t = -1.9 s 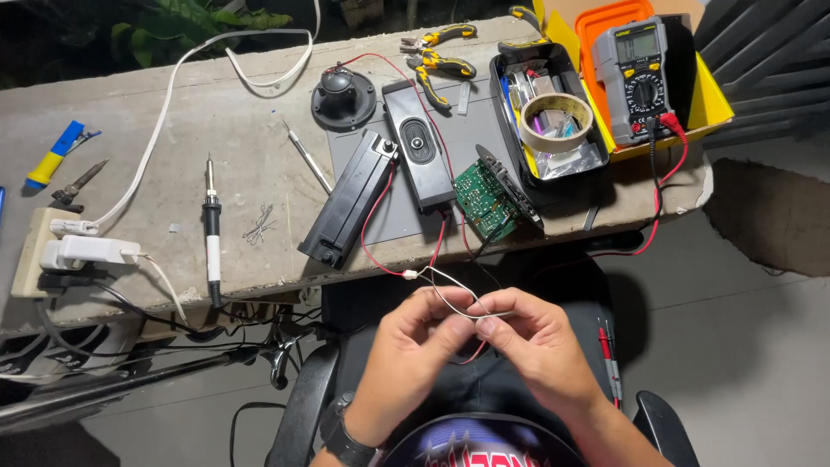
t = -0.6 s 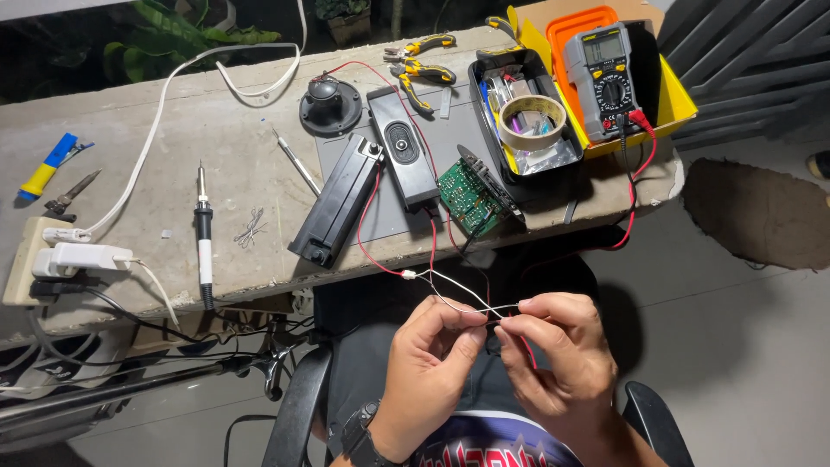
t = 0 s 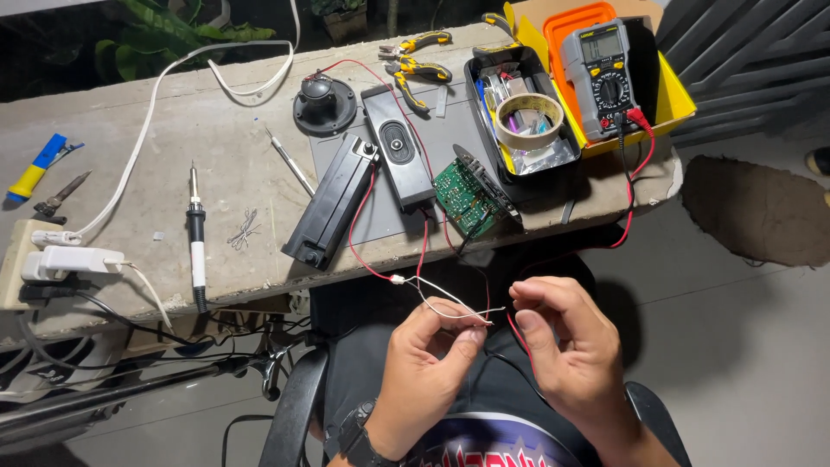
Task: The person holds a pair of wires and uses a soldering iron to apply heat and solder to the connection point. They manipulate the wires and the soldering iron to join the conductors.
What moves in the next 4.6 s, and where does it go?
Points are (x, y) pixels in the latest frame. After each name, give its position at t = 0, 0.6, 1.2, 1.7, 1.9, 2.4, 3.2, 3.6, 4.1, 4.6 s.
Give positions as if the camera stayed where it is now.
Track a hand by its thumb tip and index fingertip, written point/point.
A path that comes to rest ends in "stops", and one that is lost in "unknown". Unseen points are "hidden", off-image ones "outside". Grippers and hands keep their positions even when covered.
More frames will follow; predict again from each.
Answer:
black and white soldering iron: (196, 233) (196, 233) (196, 233) (206, 236) (328, 244) (487, 283) (518, 310) (497, 346) (587, 334) (519, 269)
thin white and red wires with connector: (444, 298) (405, 324) (405, 313) (391, 314) (394, 323) (401, 319) (401, 319) (401, 319) (457, 282) (441, 235)
small bundle of solder wire: (243, 231) (243, 231) (243, 231) (243, 231) (243, 231) (243, 231) (313, 291) (401, 353) (452, 308) (418, 241)
left hand: (482, 330)/(483, 328) (435, 348)/(430, 346) (214, 297)/(218, 296) (214, 293)/(215, 304) (324, 315)/(327, 320) (249, 287)/(260, 279) (299, 302)/(304, 296) (396, 356)/(407, 352) (453, 310)/(466, 294) (422, 251)/(437, 241)
right hand: (525, 312)/(517, 290) (559, 283)/(547, 275) (385, 324)/(373, 322) (360, 296)/(316, 292) (353, 296)/(309, 294) (474, 312)/(506, 310) (500, 347)/(487, 336) (474, 369)/(468, 369) (525, 349)/(546, 353) (460, 307)/(485, 296)

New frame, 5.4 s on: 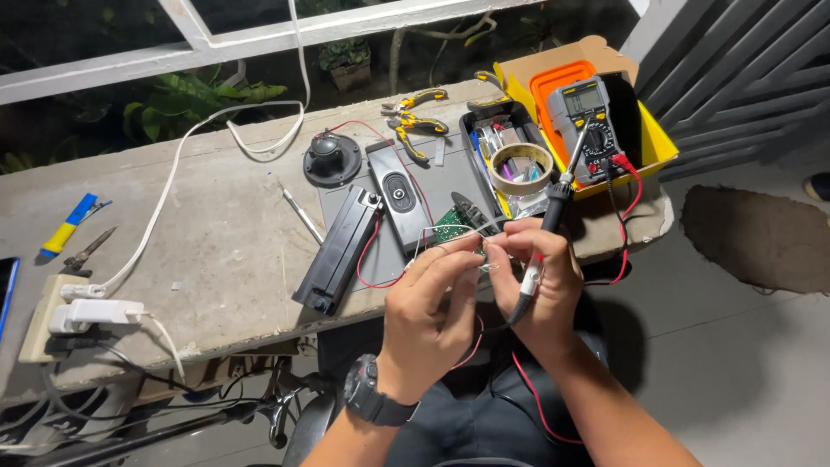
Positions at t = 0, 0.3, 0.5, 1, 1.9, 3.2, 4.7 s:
black and white soldering iron: (551, 221) (560, 185) (554, 177) (562, 195) (588, 283) (570, 283) (568, 283)
thin white and red wires with connector: (449, 233) (467, 204) (475, 200) (467, 197) (443, 193) stops
small bundle of solder wire: (477, 267) hidden hidden hidden (483, 207) (489, 207) (491, 206)
left hand: (470, 272)/(480, 260) (486, 219)/(498, 207) (484, 212)/(489, 206) (478, 207)/(484, 207) (473, 214)/(481, 215) (481, 211)/(480, 214) (481, 211)/(482, 213)
right hand: (492, 249)/(513, 240) (505, 215)/(525, 206) (507, 207)/(521, 196) (518, 219)/(527, 209) (602, 287)/(592, 274) (573, 280)/(566, 268) (571, 279)/(564, 267)

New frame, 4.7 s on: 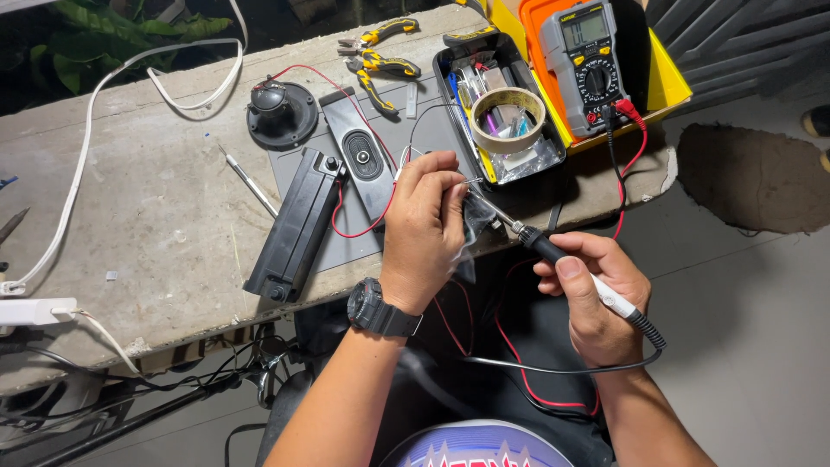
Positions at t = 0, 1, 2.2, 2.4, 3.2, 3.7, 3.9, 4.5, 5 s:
black and white soldering iron: (560, 259) (561, 258) (580, 257) (582, 257) (607, 269) (566, 299) (575, 294) (491, 323) (458, 327)
thin white and red wires with connector: (415, 157) (414, 157) (411, 156) (411, 155) (421, 229) (388, 358) (388, 358) (388, 358) (385, 349)
small bundle of solder wire: (471, 182) (469, 181) (462, 182) (463, 180) (460, 280) (396, 406) (348, 372) (342, 389) (385, 352)
left hand: (461, 181)/(462, 183) (461, 182)/(461, 183) (455, 178)/(457, 182) (453, 178)/(456, 181) (451, 277)/(459, 274) (397, 405)/(399, 396) (337, 379)/(343, 374) (366, 392)/(356, 386) (416, 347)/(423, 348)
right hand: (564, 256)/(556, 241) (564, 255)/(556, 239) (591, 258)/(581, 240) (594, 259)/(586, 242) (618, 314)/(590, 264) (548, 320)/(550, 306) (538, 314)/(551, 305) (468, 342)/(466, 339) (438, 348)/(435, 346)

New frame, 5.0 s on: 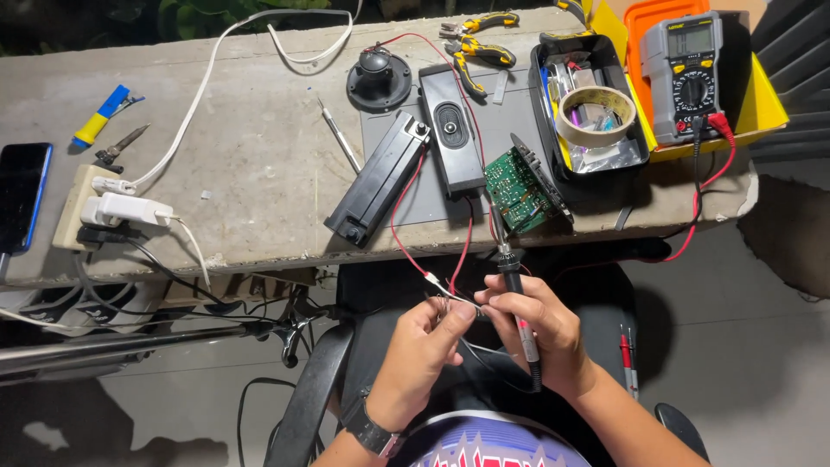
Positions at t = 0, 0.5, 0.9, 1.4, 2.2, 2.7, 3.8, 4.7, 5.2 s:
black and white soldering iron: (516, 293) (504, 301) (499, 302) (491, 301) (491, 327) (513, 320) (545, 289) (542, 284) (519, 291)
thin white and red wires with connector: (449, 294) (427, 303) (427, 303) (424, 305) (423, 318) (418, 317) (450, 334) (431, 310) (430, 316)
small bundle of solder wire: (437, 309) (418, 321) (409, 321) (409, 321) (403, 325) (351, 328) (394, 347) (396, 332) (395, 326)
left hand: (470, 308)/(472, 315) (456, 310)/(434, 327) (448, 314)/(416, 329) (448, 320)/(419, 331) (456, 332)/(424, 332) (350, 331)/(371, 348) (464, 346)/(455, 317) (442, 312)/(440, 307) (440, 304)/(443, 323)
right hand: (491, 312)/(493, 305) (475, 325)/(482, 318) (477, 317)/(479, 316) (464, 322)/(470, 317) (460, 358)/(477, 350) (467, 359)/(496, 340) (484, 336)/(523, 315) (469, 318)/(520, 307) (455, 327)/(498, 319)

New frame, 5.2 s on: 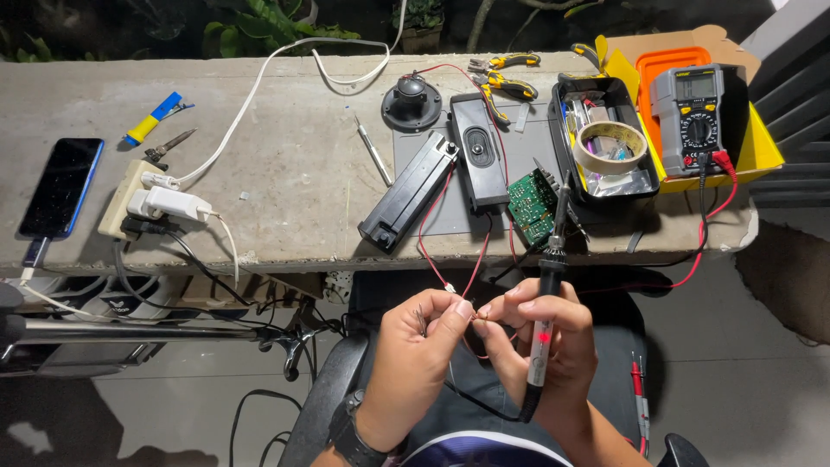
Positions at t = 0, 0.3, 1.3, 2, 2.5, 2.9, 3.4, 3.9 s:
black and white soldering iron: (547, 293) (551, 275) (552, 278) (572, 277) (550, 278) (538, 275) (543, 275) (545, 277)
thin white and red wires with connector: (468, 309) (473, 314) (466, 302) (471, 303) (473, 307) (481, 317) (487, 317) (493, 315)
small bundle of solder wire: (425, 324) (424, 317) (423, 321) (443, 326) (458, 329) (436, 304) (440, 308) (441, 310)
left hand: (469, 305)/(471, 324) (469, 308)/(479, 315) (471, 315)/(466, 328) (419, 320)/(437, 312) (459, 334)/(461, 330) (468, 296)/(475, 293) (476, 302)/(485, 301) (481, 299)/(489, 301)
right hand: (483, 327)/(529, 317) (498, 316)/(541, 286) (502, 315)/(541, 285) (509, 309)/(555, 284) (504, 316)/(537, 286) (486, 319)/(521, 283) (489, 314)/(526, 278) (492, 314)/(529, 281)

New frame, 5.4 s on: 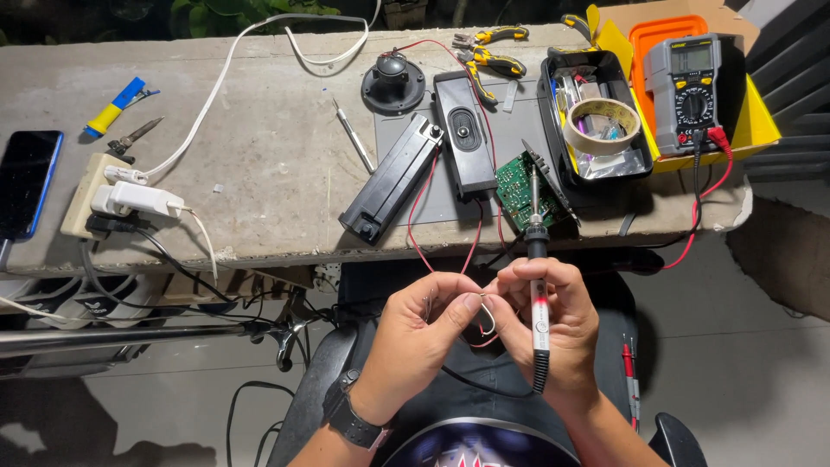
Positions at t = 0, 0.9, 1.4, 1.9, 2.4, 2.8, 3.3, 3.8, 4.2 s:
black and white soldering iron: (538, 269) (524, 284) (520, 284) (526, 284) (527, 289) (527, 291) (532, 299) (529, 296) (532, 292)
small bundle of solder wire: (434, 307) (429, 311) (443, 311) (436, 314) (447, 319) (448, 321) (453, 314) (459, 324) (463, 319)
left hand: (479, 299)/(484, 297) (476, 306)/(480, 310) (480, 306)/(487, 300) (471, 304)/(474, 302) (467, 306)/(479, 306) (475, 308)/(484, 305) (477, 305)/(487, 305) (480, 322)/(488, 318) (487, 313)/(492, 323)
right hand: (489, 303)/(519, 275) (481, 313)/(505, 296) (487, 314)/(512, 299) (496, 311)/(514, 298) (490, 315)/(504, 301) (501, 304)/(503, 304) (500, 305)/(510, 316) (497, 312)/(505, 313) (506, 314)/(516, 312)

